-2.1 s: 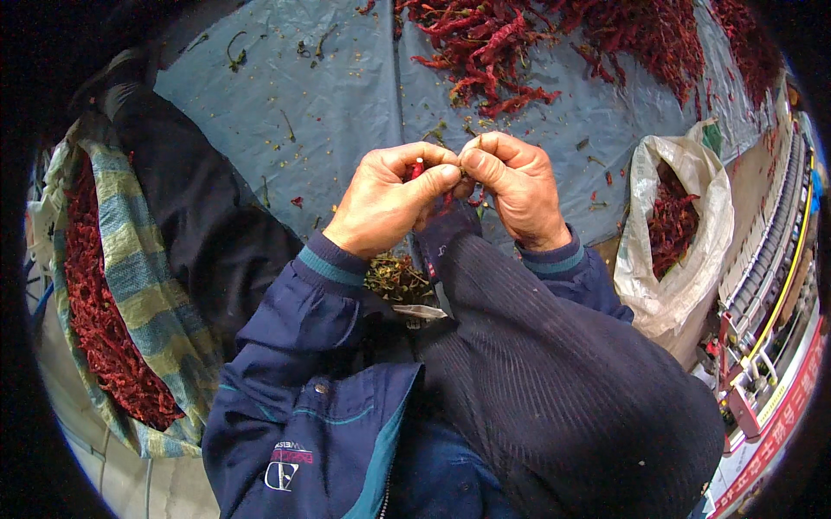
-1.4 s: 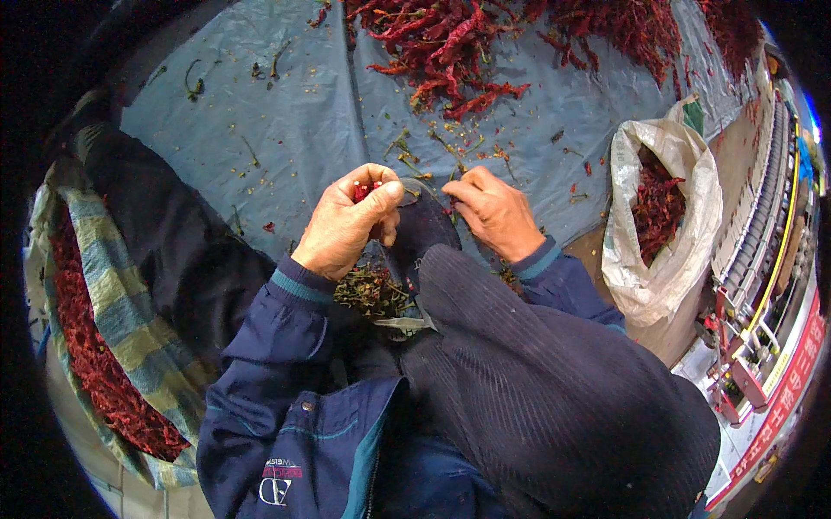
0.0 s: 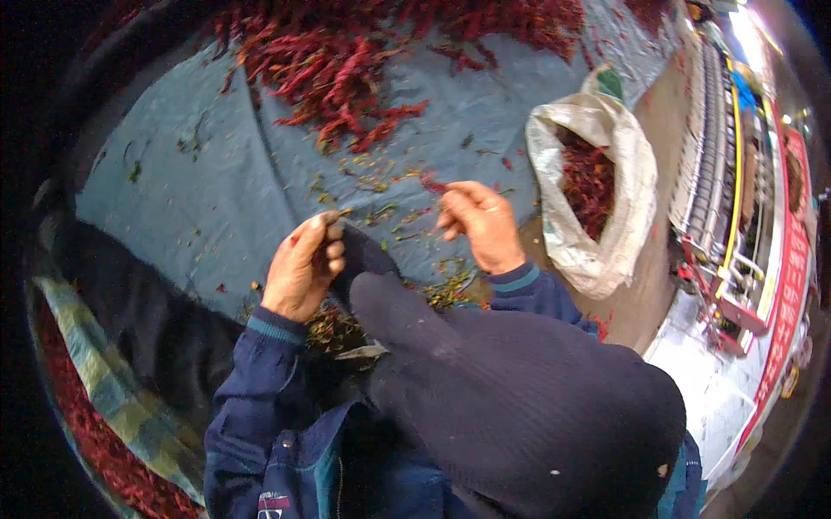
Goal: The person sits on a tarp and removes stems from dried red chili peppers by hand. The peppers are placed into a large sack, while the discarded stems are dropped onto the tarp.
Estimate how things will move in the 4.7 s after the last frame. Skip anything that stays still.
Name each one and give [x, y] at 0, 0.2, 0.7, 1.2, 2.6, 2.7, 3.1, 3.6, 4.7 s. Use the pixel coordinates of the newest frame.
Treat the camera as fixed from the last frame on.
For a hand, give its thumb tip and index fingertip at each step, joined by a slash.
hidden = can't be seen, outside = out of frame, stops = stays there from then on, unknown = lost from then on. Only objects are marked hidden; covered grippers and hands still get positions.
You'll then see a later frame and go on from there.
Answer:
handful of dried red chilies: [312, 249] [321, 252] [325, 240] [328, 227] [330, 249] [332, 249] [327, 247] [325, 240] [321, 247]
orange-red dried chili: hidden hidden hidden [369, 195] [346, 248] [348, 246] [344, 250] [353, 255] hidden
left hand: [318, 218]/[335, 215] [318, 217]/[333, 218] [300, 217]/[309, 247] [357, 212]/[360, 196] [323, 217]/[340, 205] [323, 219]/[339, 207] [302, 226]/[336, 205] [331, 232]/[342, 209] [339, 232]/[345, 227]
right hand: [455, 193]/[448, 190] [594, 191]/[577, 187] [408, 141]/[407, 119] [386, 196]/[384, 184] [371, 260]/[368, 241] [369, 212]/[368, 200] [338, 213]/[335, 203] [353, 237]/[350, 222] [351, 224]/[349, 221]

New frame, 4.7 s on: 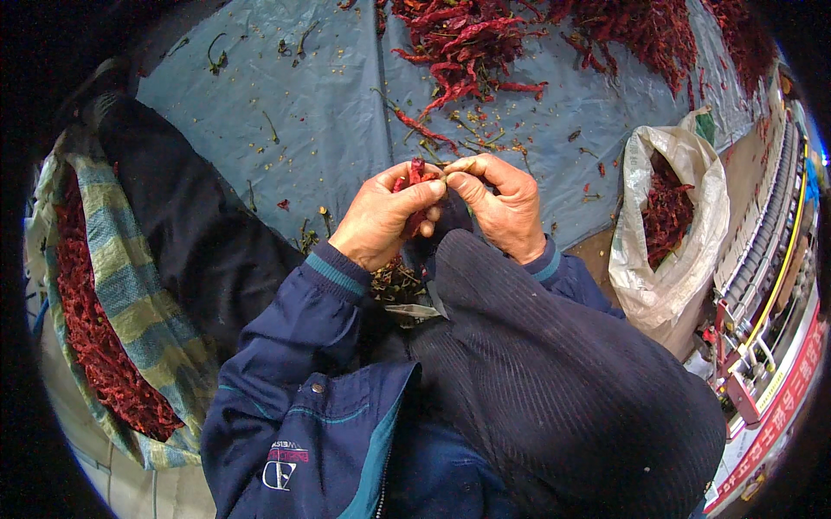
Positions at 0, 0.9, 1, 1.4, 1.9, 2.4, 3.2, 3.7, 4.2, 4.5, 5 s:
handful of dried red chilies: [413, 191] [381, 205] [368, 199] [353, 186] [359, 188] [369, 188] [403, 173] [407, 195] [391, 195] [351, 240] [322, 205]
slender dark red chili: [421, 128] [421, 128] [416, 140] [396, 187] [380, 241] [392, 242] [416, 237] [404, 245] [392, 254] [341, 269] hidden
long wrinkled red chili: [519, 87] [519, 87] [519, 87] [519, 87] [519, 87] [519, 87] [442, 177] [431, 192] [420, 207] [372, 248] hidden
straight bright red chili: hidden hidden hidden hidden hidden hidden [357, 136] [357, 136] [357, 136] [357, 136] [368, 160]
left hand: [440, 181]/[442, 178] [412, 202]/[403, 202] [399, 195]/[392, 200] [390, 164]/[398, 156] [400, 184]/[409, 186] [401, 177]/[390, 185] [438, 165]/[439, 161] [446, 193]/[450, 191] [404, 157]/[413, 173] [340, 191]/[351, 204] [344, 192]/[343, 175]
right hand: [455, 176]/[452, 173] [418, 118]/[426, 108] [395, 107]/[406, 96] [407, 144]/[406, 151] [421, 157]/[413, 171] [512, 111]/[523, 106] [456, 183]/[458, 172] [454, 169]/[446, 176] [436, 189]/[447, 184] [405, 158]/[419, 145] [347, 166]/[347, 158]

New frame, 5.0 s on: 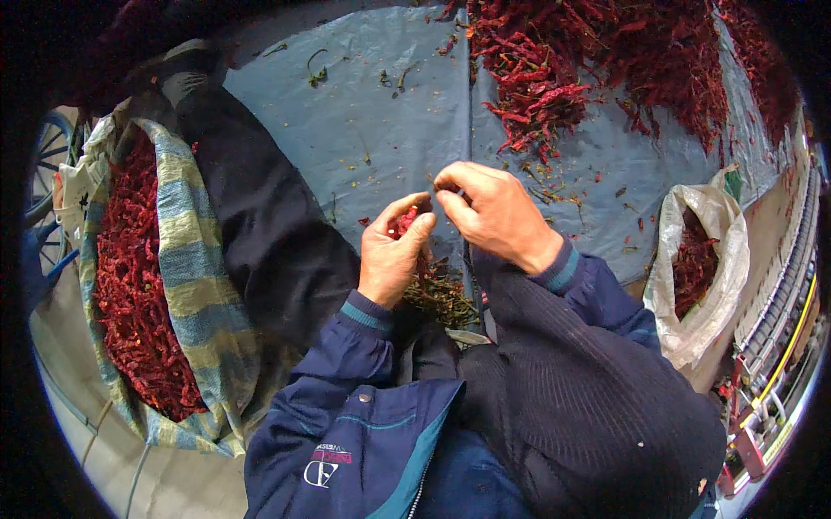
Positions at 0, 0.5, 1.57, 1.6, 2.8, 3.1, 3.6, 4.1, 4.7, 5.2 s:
handful of dried red chilies: [406, 227] [433, 243] hidden hidden hidden hidden hidden hidden hidden hidden
straight bright red chili: [457, 195] [451, 235] hidden hidden hidden hidden hidden hidden hidden hidden
short red chili piece: hidden hidden hidden hidden [540, 155] [544, 151] [567, 180] [495, 236] [494, 242] [493, 247]
left hand: [430, 219]/[428, 204] [461, 241]/[461, 231] [96, 335]/[97, 321] [93, 332]/[94, 319] [546, 274]/[555, 253] [548, 179]/[557, 161] [566, 177]/[566, 172] [493, 230]/[504, 221] [492, 222]/[500, 216] [509, 215]/[512, 226]
right hand: [440, 196]/[440, 189] [468, 223]/[464, 224] [567, 229]/[565, 223] [569, 231]/[568, 225] [565, 282]/[568, 268] [570, 234]/[577, 228] [574, 215]/[573, 206] [522, 143]/[540, 140] [577, 227]/[583, 214] [567, 194]/[575, 195]

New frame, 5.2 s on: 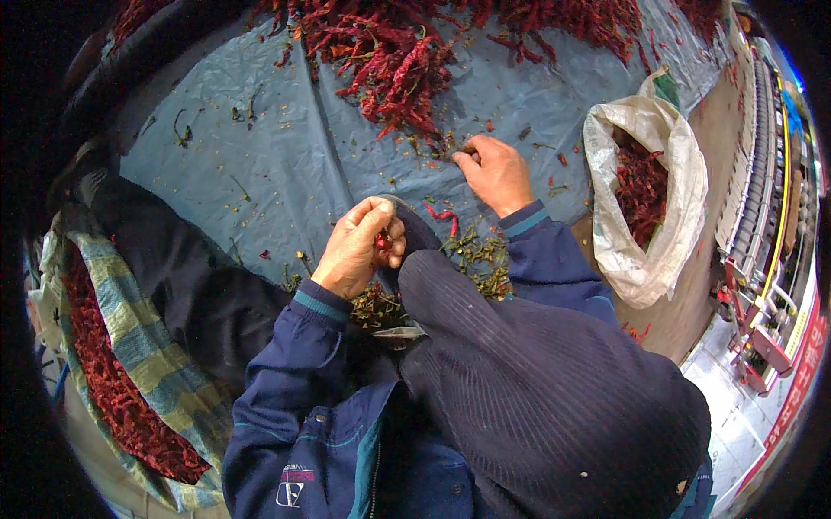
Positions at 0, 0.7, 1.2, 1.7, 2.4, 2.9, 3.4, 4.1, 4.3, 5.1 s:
curved pinkish-red chili: [445, 218] [445, 218] [447, 206] [448, 198] [414, 209] [404, 206] [400, 252] [372, 265] [367, 253] [323, 254]
left hand: [387, 204]/[396, 213] [424, 206]/[422, 209] [423, 205]/[421, 213] [395, 188]/[402, 191] [402, 194]/[407, 199] [393, 205]/[395, 197] [370, 199]/[399, 208] [385, 216]/[399, 218] [366, 203]/[382, 208] [320, 204]/[337, 206]
right hand: [459, 156]/[470, 153] [451, 175]/[443, 178] [436, 194]/[443, 192] [454, 213]/[460, 205] [433, 211]/[426, 215] [431, 226]/[426, 208] [429, 226]/[426, 215] [440, 223]/[446, 229] [439, 195]/[449, 189] [628, 178]/[636, 170]

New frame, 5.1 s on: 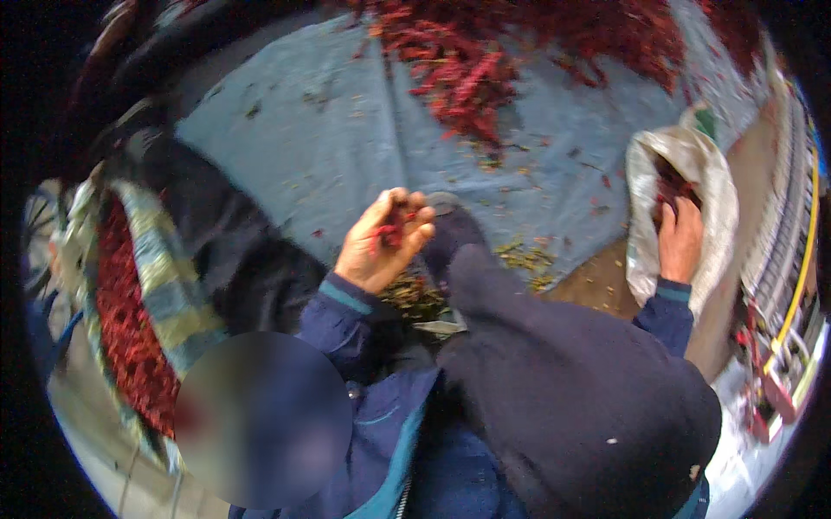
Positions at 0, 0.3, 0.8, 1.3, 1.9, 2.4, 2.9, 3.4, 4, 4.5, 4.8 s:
curved pinkish-red chili: [387, 234] [251, 297] hidden hidden hidden hidden hidden hidden hidden hidden hidden
crumpled dried red chili: hidden hidden hidden [495, 129] [467, 185] [468, 194] [480, 208] [472, 215] [470, 211] [439, 194] [423, 197]
left hand: [383, 191]/[400, 195] [223, 254]/[241, 249] [101, 363]/[101, 346] [341, 213]/[349, 210] [473, 195]/[476, 190] [478, 199]/[475, 185] [477, 207]/[480, 201] [464, 192]/[474, 186] [461, 198]/[471, 192] [447, 202]/[454, 200] [436, 200]/[439, 208]
right hand: [667, 206]/[675, 199] [555, 185]/[557, 180] [536, 183]/[539, 175] [493, 140]/[505, 132] [496, 186]/[497, 180] [492, 179]/[488, 183] [500, 189]/[493, 200] [525, 168]/[510, 166] [488, 188]/[486, 180] [482, 170]/[484, 164] [468, 129]/[490, 130]

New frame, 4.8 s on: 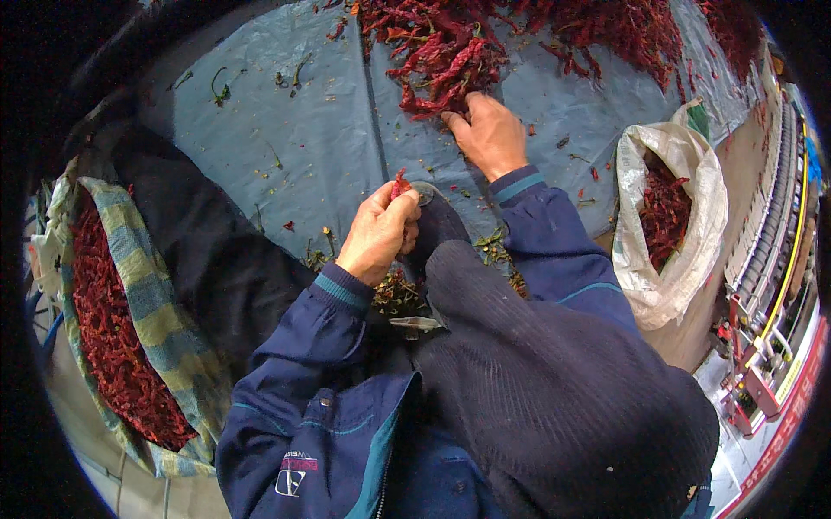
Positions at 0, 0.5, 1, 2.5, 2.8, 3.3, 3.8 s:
crumpled dried red chili: [400, 187] [414, 186] [414, 180] [398, 204] [398, 205] [391, 200] [412, 192]
long twisted red chili: [448, 106] [454, 158] [446, 173] [419, 186] [415, 190] [407, 191] [429, 183]
left hand: [415, 190]/[418, 198] [431, 182]/[442, 171] [442, 178]/[439, 174] [430, 196]/[429, 181] [431, 198]/[431, 190] [434, 196]/[441, 199] [443, 180]/[442, 192]
right hand: [449, 115]/[473, 116] [469, 195]/[477, 186] [472, 217]/[477, 203] [448, 171]/[438, 174] [445, 183]/[442, 181] [458, 178]/[447, 187] [460, 197]/[468, 191]

